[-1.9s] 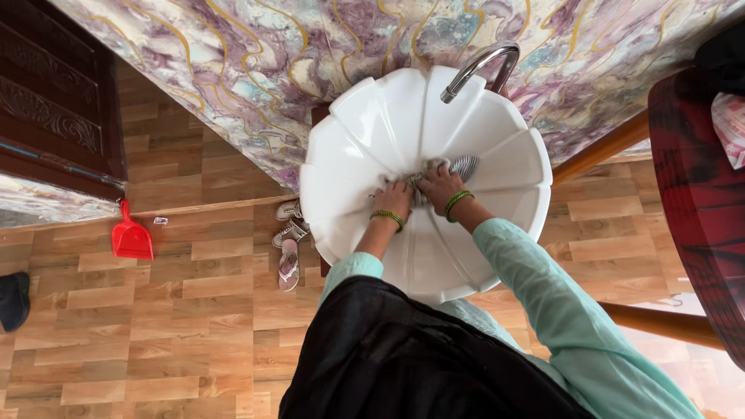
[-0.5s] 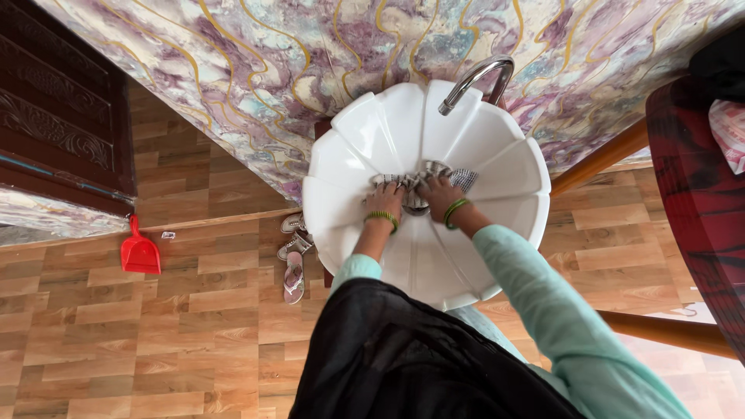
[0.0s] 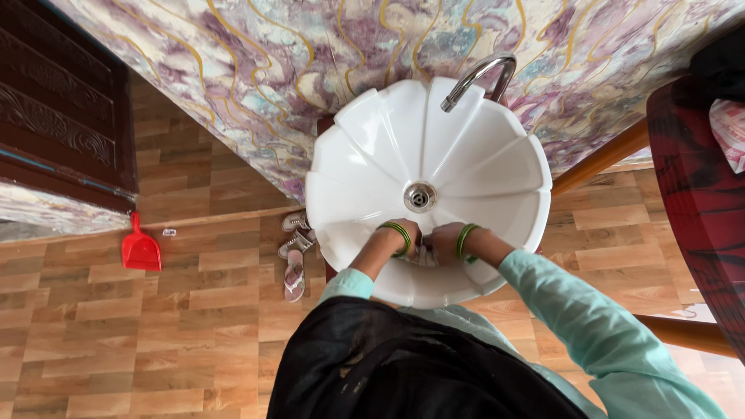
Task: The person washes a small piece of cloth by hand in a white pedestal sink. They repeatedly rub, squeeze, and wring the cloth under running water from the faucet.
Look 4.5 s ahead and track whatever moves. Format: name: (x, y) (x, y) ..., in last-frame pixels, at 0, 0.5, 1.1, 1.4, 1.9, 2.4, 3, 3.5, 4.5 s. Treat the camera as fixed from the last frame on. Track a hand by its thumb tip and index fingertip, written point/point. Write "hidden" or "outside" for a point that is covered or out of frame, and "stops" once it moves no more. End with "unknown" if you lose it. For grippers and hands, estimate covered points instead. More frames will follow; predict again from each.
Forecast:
grey and white striped cloth: (423, 251) (419, 205) (418, 175) (422, 224) (411, 183) (423, 237) (421, 250) (413, 187) (421, 244)
left hand: (409, 247)/(409, 240) (405, 214)/(409, 205) (401, 195)/(407, 175) (411, 224)/(412, 221) (394, 201)/(400, 188) (407, 235)/(411, 229) (405, 253)/(408, 247) (401, 204)/(405, 194) (404, 246)/(407, 241)
right hand: (440, 256)/(427, 245) (433, 221)/(419, 206) (433, 201)/(420, 186) (439, 239)/(424, 227) (429, 214)/(416, 193) (436, 236)/(431, 233) (441, 257)/(424, 246) (433, 212)/(419, 200) (436, 250)/(425, 241)

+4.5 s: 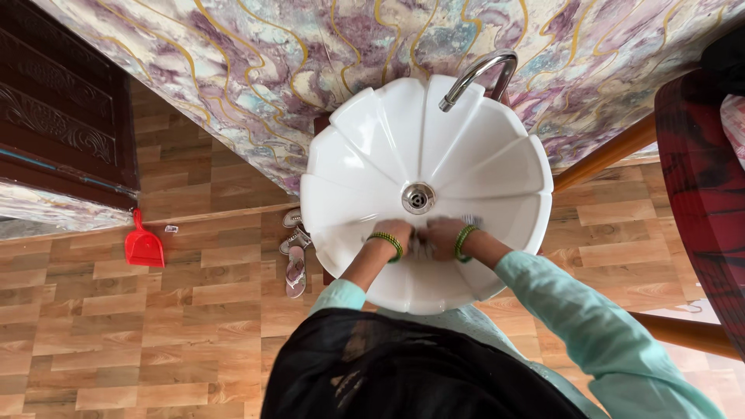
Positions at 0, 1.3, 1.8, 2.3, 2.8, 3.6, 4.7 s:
grey and white striped cloth: (419, 242) (414, 185) (415, 196) (417, 236) (413, 180) (413, 181) (423, 256)
left hand: (402, 244)/(406, 239) (402, 207)/(407, 190) (397, 201)/(401, 197) (399, 238)/(408, 229) (398, 199)/(403, 183) (397, 209)/(401, 185) (406, 257)/(414, 248)
right hand: (434, 250)/(423, 239) (433, 214)/(418, 198) (431, 207)/(419, 195) (437, 250)/(421, 235) (435, 208)/(421, 191) (434, 212)/(417, 192) (437, 262)/(425, 250)

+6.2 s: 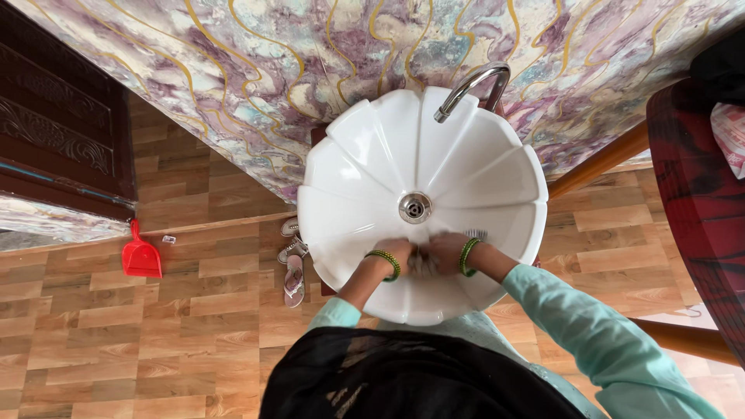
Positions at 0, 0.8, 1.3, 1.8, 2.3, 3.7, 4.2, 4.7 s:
grey and white striped cloth: (420, 258) (420, 256) (417, 217) (412, 187) (421, 254) (423, 249) (415, 206) (419, 202)
left hand: (406, 267)/(411, 254) (407, 257)/(411, 245) (407, 234)/(408, 213) (398, 220)/(399, 199) (410, 257)/(411, 250) (405, 253)/(408, 244) (402, 223)/(405, 210) (402, 214)/(406, 204)
right hand: (440, 264)/(420, 252) (440, 255)/(424, 248) (434, 228)/(415, 212) (432, 217)/(416, 199) (443, 255)/(424, 246) (440, 254)/(420, 239) (436, 227)/(419, 208) (442, 206)/(429, 197)

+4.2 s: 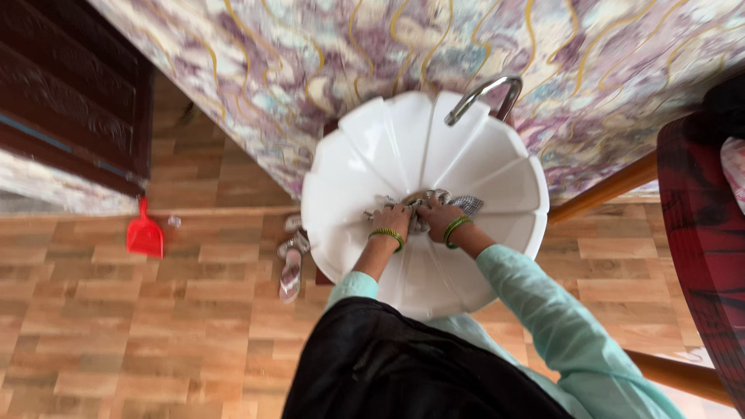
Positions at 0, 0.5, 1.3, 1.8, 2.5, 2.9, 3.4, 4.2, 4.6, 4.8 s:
grey and white striped cloth: (417, 207) (421, 203) (415, 193) (423, 263) (408, 249) (425, 207) (421, 241) (429, 175) (427, 202) (424, 233)
left hand: (402, 222)/(407, 210) (403, 212)/(408, 204) (402, 214)/(408, 200) (406, 271)/(413, 260) (395, 242)/(397, 240) (416, 215)/(415, 209) (415, 241)/(412, 239) (415, 196)/(419, 185) (411, 216)/(415, 212) (407, 225)/(412, 225)
right hand: (434, 230)/(421, 209) (442, 209)/(431, 199) (439, 216)/(424, 195) (443, 277)/(431, 272) (423, 259)/(414, 251) (427, 221)/(427, 212) (428, 251)/(420, 240) (439, 207)/(433, 184) (436, 228)/(431, 215) (441, 240)/(431, 233)

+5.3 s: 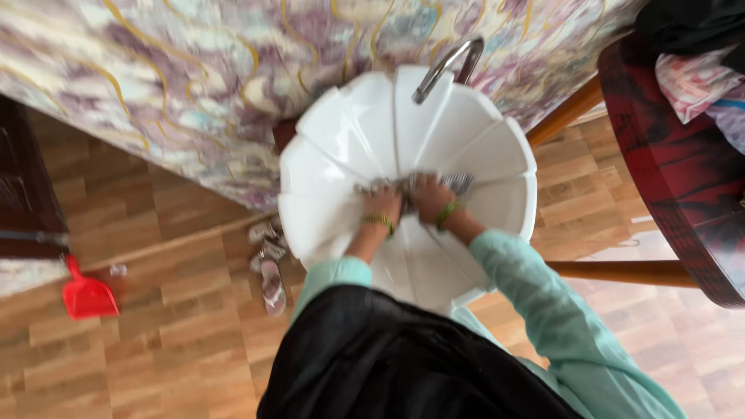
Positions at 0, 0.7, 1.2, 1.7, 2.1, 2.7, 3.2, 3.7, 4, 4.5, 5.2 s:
grey and white striped cloth: (407, 189) (434, 157) (413, 240) (383, 167) (401, 227) (396, 186) (393, 170) (401, 234) (398, 169) (398, 216) (398, 236)
left hand: (398, 206)/(397, 195) (420, 174)/(421, 163) (398, 248)/(401, 243) (371, 183)/(366, 174) (395, 239)/(391, 222) (384, 216)/(387, 192) (377, 196)/(380, 180) (394, 244)/(397, 229) (385, 206)/(388, 180) (388, 224)/(388, 210) (385, 239)/(392, 229)
right hand: (426, 204)/(415, 188) (449, 176)/(437, 159) (433, 254)/(414, 237) (395, 195)/(386, 173) (419, 233)/(410, 226) (413, 215)/(403, 201) (411, 200)/(399, 178) (413, 232)/(407, 227) (417, 202)/(402, 181) (415, 222)/(404, 211) (418, 237)/(405, 229)

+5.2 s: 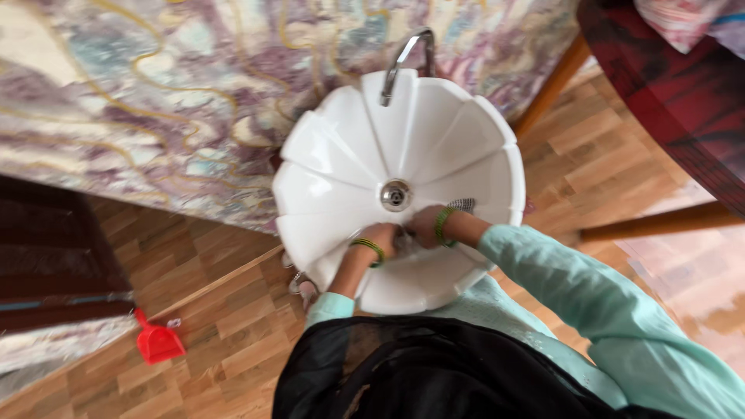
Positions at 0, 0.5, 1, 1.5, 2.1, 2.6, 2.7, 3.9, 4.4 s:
grey and white striped cloth: (404, 237) (395, 202) (389, 186) (406, 231) (398, 196) (388, 187) (390, 184) (408, 237) (398, 201)
left hand: (392, 243)/(397, 231) (386, 223)/(385, 204) (380, 215)/(379, 196) (391, 243)/(397, 229) (392, 223)/(391, 203) (379, 218)/(380, 199) (386, 220)/(384, 193) (395, 242)/(399, 234) (392, 218)/(392, 205)
right hand: (422, 236)/(409, 229) (413, 218)/(396, 202) (408, 204)/(393, 193) (432, 240)/(409, 222) (419, 213)/(403, 200) (411, 210)/(398, 200) (415, 207)/(400, 195) (426, 235)/(414, 231) (418, 215)/(401, 203)

